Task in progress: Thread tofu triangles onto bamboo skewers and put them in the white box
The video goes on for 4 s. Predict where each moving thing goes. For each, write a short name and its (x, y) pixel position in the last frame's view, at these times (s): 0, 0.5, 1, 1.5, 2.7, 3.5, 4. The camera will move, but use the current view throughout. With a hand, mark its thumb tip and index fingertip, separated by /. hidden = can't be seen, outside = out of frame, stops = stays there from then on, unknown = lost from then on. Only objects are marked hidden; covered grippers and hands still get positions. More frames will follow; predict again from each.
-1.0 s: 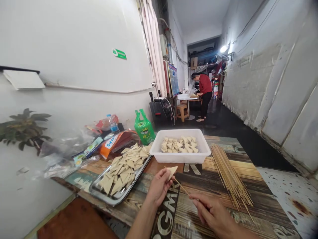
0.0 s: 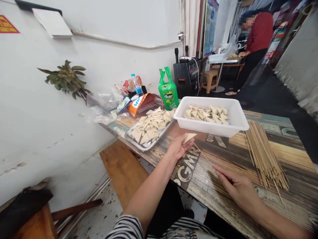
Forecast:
bamboo skewer: (208, 161) (209, 161) (209, 161) (208, 162) (209, 161) (213, 152) (204, 152)
tofu triangle: (189, 137) (191, 138) (189, 137) (191, 138) (196, 141) (218, 158) (210, 157)
left hand: (187, 134)/(189, 135) (188, 135)/(190, 136) (187, 134)/(189, 136) (189, 136)/(191, 137) (193, 137)/(195, 139) (217, 152)/(217, 153) (157, 140)/(158, 137)
right hand: (218, 174)/(210, 166) (218, 175)/(210, 167) (218, 175)/(210, 167) (218, 174)/(210, 166) (217, 173)/(209, 166) (219, 167)/(217, 166) (216, 170)/(212, 168)

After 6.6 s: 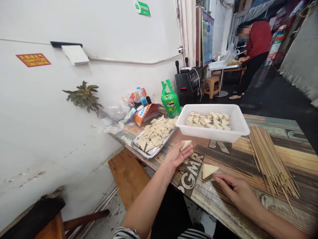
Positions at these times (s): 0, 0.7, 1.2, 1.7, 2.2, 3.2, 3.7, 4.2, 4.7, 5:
bamboo skewer: (206, 165) (206, 165) (206, 164) (207, 161) (208, 159) (208, 160) (205, 163) stops
tofu triangle: (209, 171) (209, 170) (210, 169) (211, 165) (211, 163) (212, 164) (209, 169) stops
tofu triangle: (186, 145) (188, 147) (192, 147) (202, 152) (205, 154) (207, 156) (202, 159) stops
left hand: (184, 141)/(187, 142) (187, 144)/(188, 145) (191, 144)/(189, 147) (200, 149)/(199, 152) (195, 145)/(196, 143) (161, 132)/(163, 134) (181, 142)/(181, 141) (183, 141)/(185, 141) stops
right hand: (217, 181)/(212, 180) (217, 180)/(211, 178) (217, 178)/(211, 179) (218, 175)/(211, 174) (222, 176)/(215, 172) (219, 175)/(215, 174) (218, 179)/(212, 177) stops

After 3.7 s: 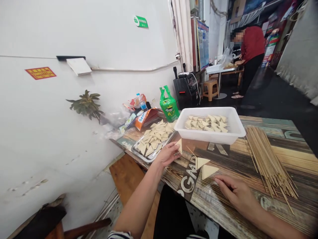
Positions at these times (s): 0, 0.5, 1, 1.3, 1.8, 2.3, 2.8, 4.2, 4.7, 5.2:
bamboo skewer: (204, 166) (203, 167) (203, 167) (203, 167) (204, 165) (204, 165) (205, 165) (221, 144) hidden hidden
tofu triangle: (208, 171) (208, 173) (208, 173) (208, 173) (209, 172) (208, 172) (209, 172) (224, 148) hidden hidden
tofu triangle: (201, 162) (200, 164) (200, 164) (201, 164) (201, 164) (202, 163) (202, 162) (215, 139) hidden hidden
tofu triangle: (179, 145) (183, 146) (184, 146) (185, 146) (188, 146) (190, 147) (191, 148) (206, 131) hidden hidden
left hand: (180, 146)/(180, 144) (182, 145)/(184, 145) (183, 144)/(185, 145) (183, 144)/(186, 145) (186, 144)/(188, 145) (188, 145)/(191, 146) (189, 146)/(194, 147) (185, 155)/(184, 149) (188, 157)/(187, 150) (189, 157)/(190, 150)
right hand: (217, 182)/(211, 180) (217, 184)/(210, 182) (217, 183)/(210, 182) (217, 183)/(211, 182) (218, 183)/(212, 181) (218, 183)/(213, 181) (218, 184)/(214, 183) (235, 155)/(234, 158) unknown

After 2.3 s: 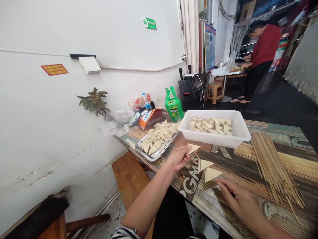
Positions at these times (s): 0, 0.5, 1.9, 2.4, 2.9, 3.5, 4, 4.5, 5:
bamboo skewer: (207, 167) (208, 168) (226, 147) hidden hidden hidden hidden hidden hidden
tofu triangle: (211, 174) (212, 174) (229, 151) hidden hidden hidden hidden hidden hidden
tofu triangle: (205, 165) (205, 164) (220, 142) hidden hidden hidden hidden hidden hidden
tofu triangle: (193, 148) (195, 149) (211, 134) hidden hidden hidden hidden hidden hidden
bamboo skewer: hidden hidden hidden hidden hidden hidden hidden (257, 136) (210, 166)
left hand: (192, 147)/(195, 148) (193, 147)/(197, 149) (188, 156)/(187, 150) (190, 158)/(190, 151) (192, 158)/(194, 151) (167, 149)/(165, 144) (164, 145)/(163, 150) (163, 142)/(164, 143) (190, 148)/(191, 145)
right hand: (221, 186)/(215, 184) (221, 187)/(216, 186) (240, 158)/(239, 162) unknown

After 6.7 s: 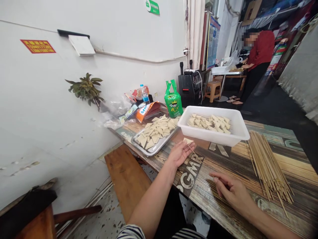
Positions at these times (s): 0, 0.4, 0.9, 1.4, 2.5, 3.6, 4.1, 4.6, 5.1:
tofu triangle: (188, 141) (188, 142) (188, 144) (189, 144) (189, 144) (190, 145) (191, 146) (193, 146) (195, 148)
left hand: (187, 141)/(187, 142) (187, 141)/(188, 143) (186, 143)/(189, 142) (188, 143)/(188, 142) (187, 143)/(188, 142) (188, 141)/(190, 141) (190, 143)/(191, 142) (190, 143)/(192, 142) (192, 144)/(194, 142)

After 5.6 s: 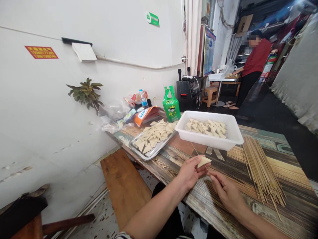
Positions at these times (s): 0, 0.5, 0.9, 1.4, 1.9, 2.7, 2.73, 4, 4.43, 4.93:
bamboo skewer: (206, 167) (206, 159) (202, 161) (201, 161) (202, 161) (201, 164) (200, 164) stops
tofu triangle: (203, 161) (208, 164) (205, 166) (205, 166) (205, 166) (204, 169) (203, 169) stops
left hand: (200, 158)/(203, 156) (187, 149)/(187, 147) (153, 149)/(149, 147) (154, 151)/(150, 144) (154, 151)/(152, 142) (178, 146)/(177, 145) (179, 146)/(179, 145) (180, 145)/(179, 143) (184, 148)/(182, 145) (183, 146)/(183, 146)
right hand: (211, 178)/(207, 175) (213, 179)/(210, 175) (210, 179)/(205, 177) (209, 179)/(205, 176) (209, 179)/(205, 177) (209, 180)/(202, 180) (209, 180)/(202, 180) (208, 181)/(203, 185) stops

